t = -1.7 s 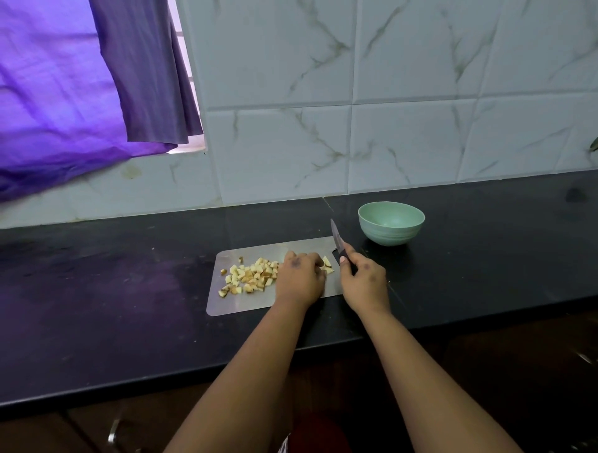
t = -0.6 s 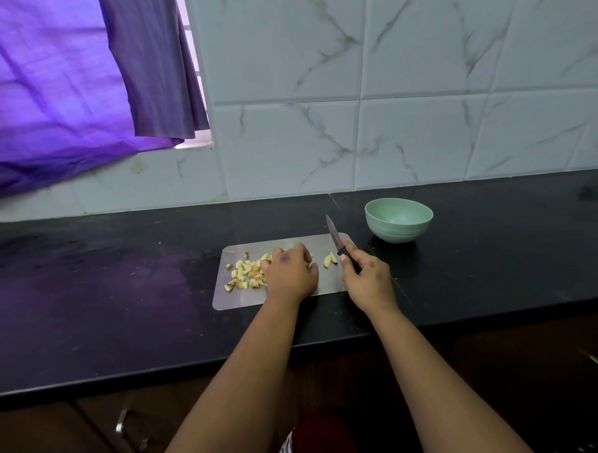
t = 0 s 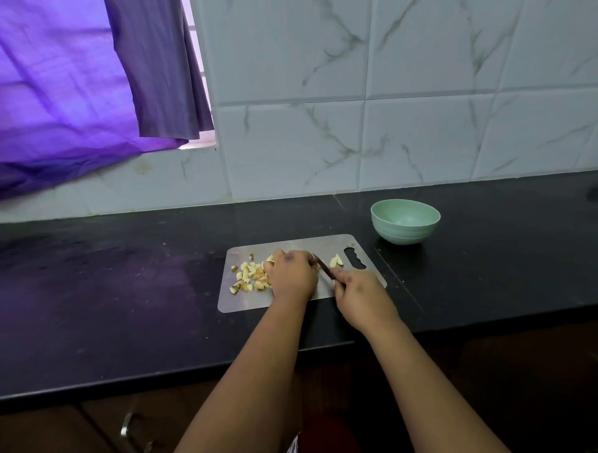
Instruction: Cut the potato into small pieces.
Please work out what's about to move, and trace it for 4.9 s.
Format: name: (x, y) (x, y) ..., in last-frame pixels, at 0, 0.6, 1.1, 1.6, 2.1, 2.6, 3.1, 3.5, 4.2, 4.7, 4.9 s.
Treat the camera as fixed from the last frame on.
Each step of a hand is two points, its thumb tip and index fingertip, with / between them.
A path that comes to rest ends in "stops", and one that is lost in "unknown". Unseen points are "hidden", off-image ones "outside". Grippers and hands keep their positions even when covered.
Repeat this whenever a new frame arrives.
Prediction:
small knife with black handle: (326, 269) (340, 275) (320, 275) (336, 262) (341, 247) (340, 252) (355, 250) (356, 250) (350, 250) (337, 271) (337, 271)
left hand: (309, 258)/(313, 259) (307, 262)/(309, 262) (303, 262)/(309, 263) (307, 261)/(301, 262) (335, 265)/(320, 258) (291, 255)/(288, 257) (318, 254)/(312, 251) (336, 259)/(331, 261) (319, 261)/(317, 258) (312, 259)/(316, 254) (317, 259)/(314, 259)
right hand: (337, 277)/(329, 265) (345, 272)/(343, 269) (332, 281)/(324, 285) (349, 264)/(342, 261) (345, 256)/(342, 238) (345, 259)/(339, 241) (359, 254)/(358, 239) (359, 255)/(360, 240) (356, 256)/(352, 240) (343, 274)/(345, 261) (344, 275)/(344, 264)

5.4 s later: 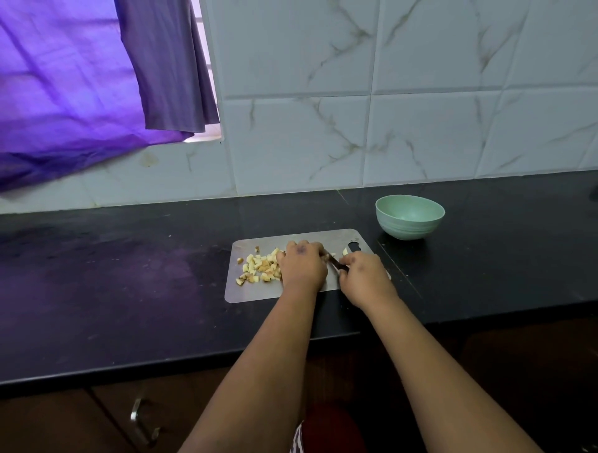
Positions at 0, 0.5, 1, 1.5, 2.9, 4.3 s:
small knife with black handle: (336, 263) (339, 260) (333, 264) (334, 267) (328, 267) (355, 241)
left hand: (317, 252)/(323, 251) (315, 252)/(318, 252) (309, 253)/(319, 254) (312, 253)/(318, 255) (304, 257)/(316, 257) (345, 258)/(341, 247)
right hand: (345, 269)/(341, 268) (348, 263)/(346, 256) (342, 271)/(337, 266) (347, 270)/(340, 263) (336, 272)/(331, 270) (357, 247)/(358, 238)

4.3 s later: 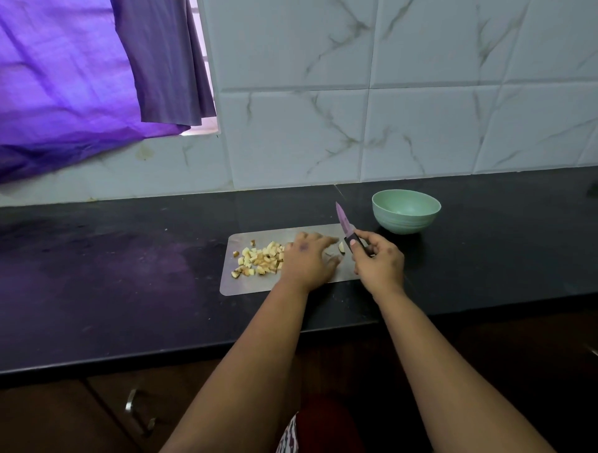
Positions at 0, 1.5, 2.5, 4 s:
small knife with black handle: (350, 234) (360, 235) (330, 253) (328, 256)
left hand: (340, 252)/(337, 241) (339, 243)/(336, 245) (312, 245)/(320, 244) (306, 248)/(310, 248)
right hand: (352, 241)/(353, 232) (360, 238)/(358, 236) (348, 258)/(340, 257) (346, 263)/(342, 259)

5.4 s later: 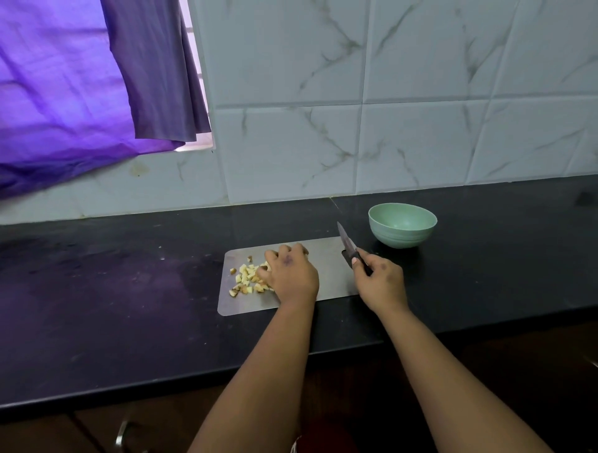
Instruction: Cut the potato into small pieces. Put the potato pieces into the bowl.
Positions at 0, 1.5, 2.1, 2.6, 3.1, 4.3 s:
small knife with black handle: (352, 251) (379, 252) (394, 269) stops
chopped potato pieces: (249, 278) (249, 278) (276, 279) (285, 281) (293, 266) (280, 266)
left hand: (297, 256)/(303, 250) (312, 259)/(295, 230) (266, 245)/(257, 252) (279, 231)/(286, 241) (240, 231)/(254, 234) (260, 224)/(267, 230)
right hand: (357, 258)/(358, 248) (375, 272)/(382, 251) (276, 254)/(290, 237) (293, 251)/(295, 245) (282, 264)/(311, 229) (282, 256)/(285, 255)

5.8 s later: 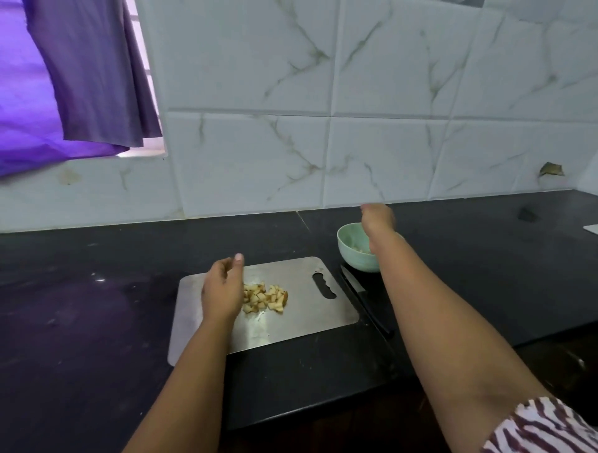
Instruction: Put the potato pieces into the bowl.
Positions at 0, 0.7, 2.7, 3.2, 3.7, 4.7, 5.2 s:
chopped potato pieces: (264, 299) (281, 288) (371, 250) (371, 250) (371, 250) (262, 294) (267, 288)
left hand: (240, 254)/(233, 258) (279, 270)/(272, 279) (367, 193)/(361, 201) (295, 233)/(294, 236) (254, 275)/(229, 258) (255, 300)/(250, 296) (255, 298)/(263, 301)
right hand: (365, 209)/(359, 210) (303, 259)/(299, 261) (334, 269)/(327, 268) (357, 278)/(349, 275) (378, 220)/(370, 222) (269, 301)/(259, 287) (273, 292)/(264, 298)

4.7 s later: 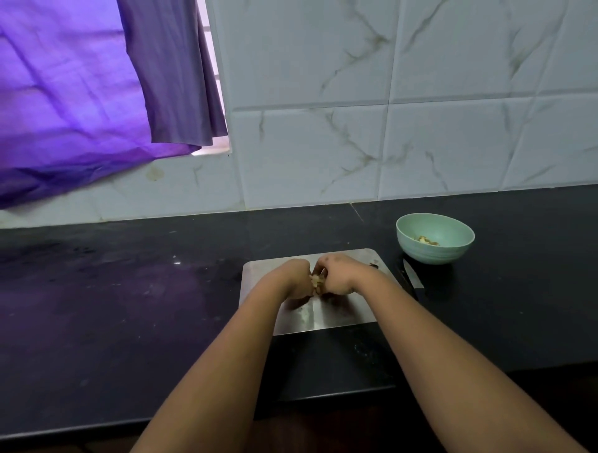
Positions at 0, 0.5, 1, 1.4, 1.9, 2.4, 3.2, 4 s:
chopped potato pieces: (318, 282) (322, 276) (334, 261) (414, 206) (424, 240) stops
left hand: (311, 287)/(306, 283) (311, 285)/(318, 288) (326, 263)/(328, 272) (406, 203)/(402, 215) (415, 219)/(416, 204) (298, 269)/(296, 258) (289, 265)/(282, 244) (288, 267)/(281, 243)
right hand: (324, 289)/(315, 275) (329, 280)/(319, 286) (340, 258)/(326, 261) (418, 208)/(406, 206) (448, 219)/(432, 212) (327, 286)/(330, 268) (313, 291)/(311, 291) (321, 280)/(307, 270)

